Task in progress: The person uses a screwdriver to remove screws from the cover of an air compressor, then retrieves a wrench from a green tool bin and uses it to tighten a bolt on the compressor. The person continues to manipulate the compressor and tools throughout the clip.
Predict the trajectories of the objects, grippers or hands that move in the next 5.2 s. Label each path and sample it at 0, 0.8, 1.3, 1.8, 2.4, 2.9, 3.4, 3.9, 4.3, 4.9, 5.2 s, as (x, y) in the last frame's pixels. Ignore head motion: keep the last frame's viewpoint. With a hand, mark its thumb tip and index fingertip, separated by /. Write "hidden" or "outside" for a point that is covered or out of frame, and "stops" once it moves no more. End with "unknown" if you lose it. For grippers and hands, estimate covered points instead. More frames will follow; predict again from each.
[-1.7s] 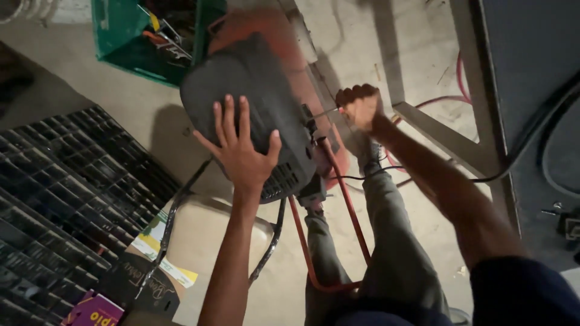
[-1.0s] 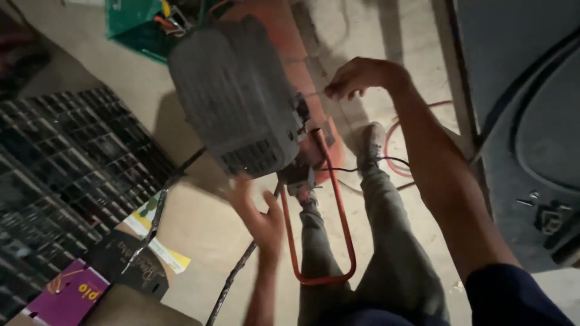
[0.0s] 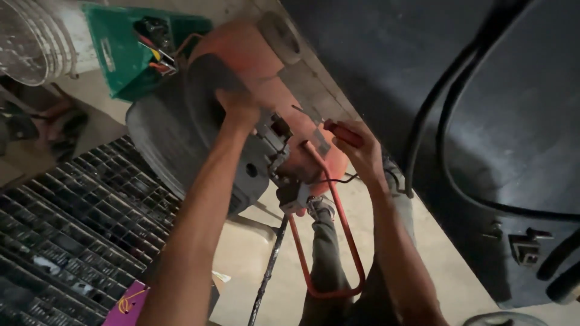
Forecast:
red air compressor with black cover: (237, 131) (237, 131) (237, 131) (237, 131) (236, 129) (228, 129) (226, 127) (223, 128) (229, 131) (249, 142) (262, 139)
long red-handled screwdriver: (331, 127) (296, 101) (293, 103) (290, 107) (292, 104) (291, 110) (292, 110) (299, 112) (300, 115) (356, 213) (383, 277)
beige chair with black metal frame: (240, 258) (240, 258) (240, 258) (240, 258) (240, 258) (240, 258) (240, 258) (240, 258) (240, 258) (209, 291) (213, 295)
left hand: (256, 100)/(258, 111) (279, 118)/(280, 124) (280, 115)/(283, 123) (272, 116)/(278, 122) (165, 153)/(185, 150) (161, 153)/(179, 149) (155, 148)/(178, 148) (153, 142)/(176, 143) (156, 152)/(172, 145) (263, 266)/(262, 257) (281, 306)/(281, 298)
right hand: (329, 140)/(340, 121) (295, 100)/(312, 80) (293, 98)/(308, 80) (317, 64)/(316, 94) (321, 58)/(318, 81) (320, 62)/(321, 89) (323, 69)/(324, 95) (330, 74)/(331, 97) (329, 80)/(326, 97) (343, 207)/(347, 213) (344, 294)/(350, 264)

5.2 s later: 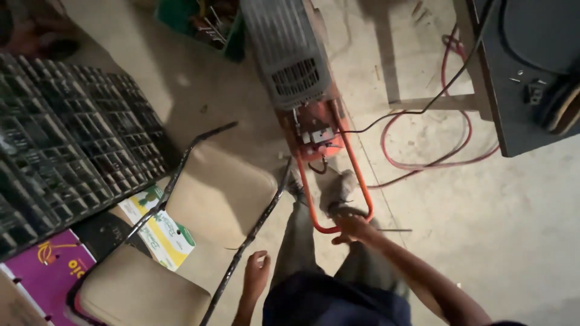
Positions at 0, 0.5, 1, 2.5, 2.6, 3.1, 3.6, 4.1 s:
red air compressor with black cover: (299, 81) (312, 80) (328, 78) (287, 85) (284, 84) (289, 86) stops
long red-handled screwdriver: (372, 229) (418, 199) (471, 234) (308, 134) (318, 127) (319, 129) (303, 137) (301, 156)
left hand: (268, 255)/(266, 251) (258, 266)/(255, 262) (263, 239)/(257, 227) (234, 37)/(233, 23) (236, 38)/(234, 25) (243, 41)/(240, 35) (253, 55)/(250, 53) (277, 81)/(276, 78)
right hand: (334, 245)/(340, 221) (390, 205)/(389, 202) (425, 213)/(418, 196) (312, 118)/(312, 124) (323, 106)/(322, 116) (324, 101)/(327, 107) (301, 125)/(307, 126) (296, 148)/(294, 149)

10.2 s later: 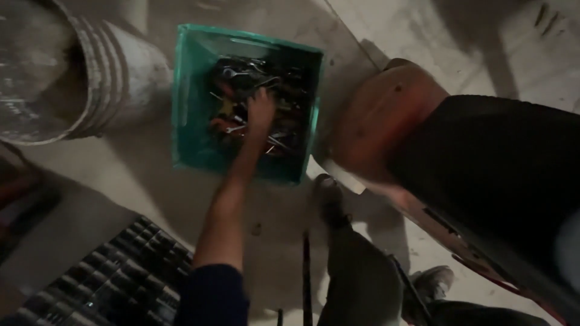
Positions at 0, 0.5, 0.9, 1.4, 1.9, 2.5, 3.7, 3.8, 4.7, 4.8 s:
red air compressor with black cover: (476, 172) (476, 172) (476, 172) (476, 172) (472, 207) (476, 210) (512, 215) (513, 214) (543, 215) (539, 212)
stubby orange-handled screwdriver: hidden (377, 212) outside outside outside outside outside outside (540, 170) (537, 160)
left hand: (272, 102)/(267, 97) (380, 199)/(386, 168) unknown

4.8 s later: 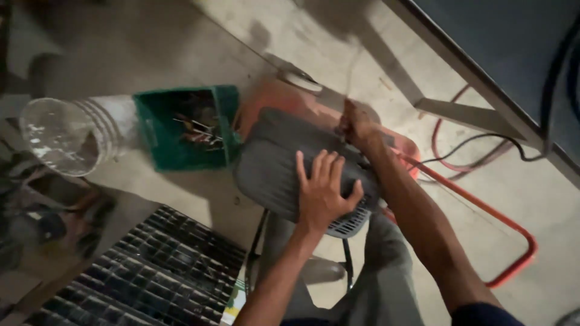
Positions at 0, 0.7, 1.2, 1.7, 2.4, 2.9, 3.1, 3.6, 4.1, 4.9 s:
red air compressor with black cover: (315, 158) (320, 156) (319, 152) (323, 155) (323, 148) (327, 149) (328, 151) (319, 162) stops
left hand: (358, 183)/(343, 159) (360, 183)/(345, 161) (359, 182)/(345, 160) (359, 184)/(344, 160) (360, 182)/(346, 159) (362, 182)/(347, 160) (360, 181)/(349, 159) (345, 146)/(339, 139) (366, 140)/(356, 121) (356, 135)/(342, 119)
right hand: (339, 102)/(339, 120) (349, 114)/(350, 121) (358, 107)/(358, 121) (345, 89)/(351, 116) (334, 137)/(340, 138) (342, 129)/(345, 135) (345, 131)/(342, 128) (334, 126)/(345, 116) (345, 111)/(344, 106) (349, 107)/(348, 104)

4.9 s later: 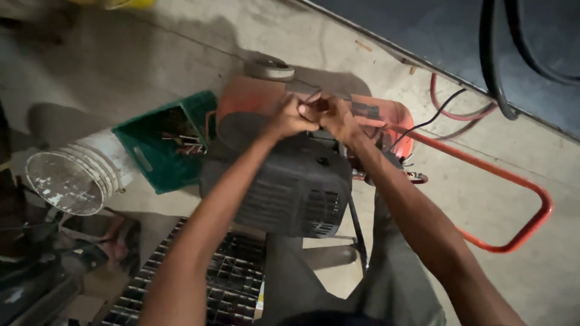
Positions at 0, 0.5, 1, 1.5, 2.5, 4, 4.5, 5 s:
stubby orange-handled screwdriver: (308, 113) (309, 115) (306, 114) (305, 114) (308, 113) (306, 113) (330, 104) (388, 155)
left hand: (321, 127)/(302, 113) (319, 128)/(310, 116) (332, 129)/(318, 115) (323, 124)/(304, 111) (317, 118)/(297, 104) (317, 125)/(310, 117) (308, 138)/(302, 133) (316, 121)/(305, 112)
right hand: (301, 101)/(304, 96) (302, 110)/(300, 106) (304, 109)/(299, 102) (299, 109)/(300, 96) (302, 108)/(306, 102) (298, 110)/(304, 102) (333, 82)/(333, 83) (390, 150)/(383, 149)

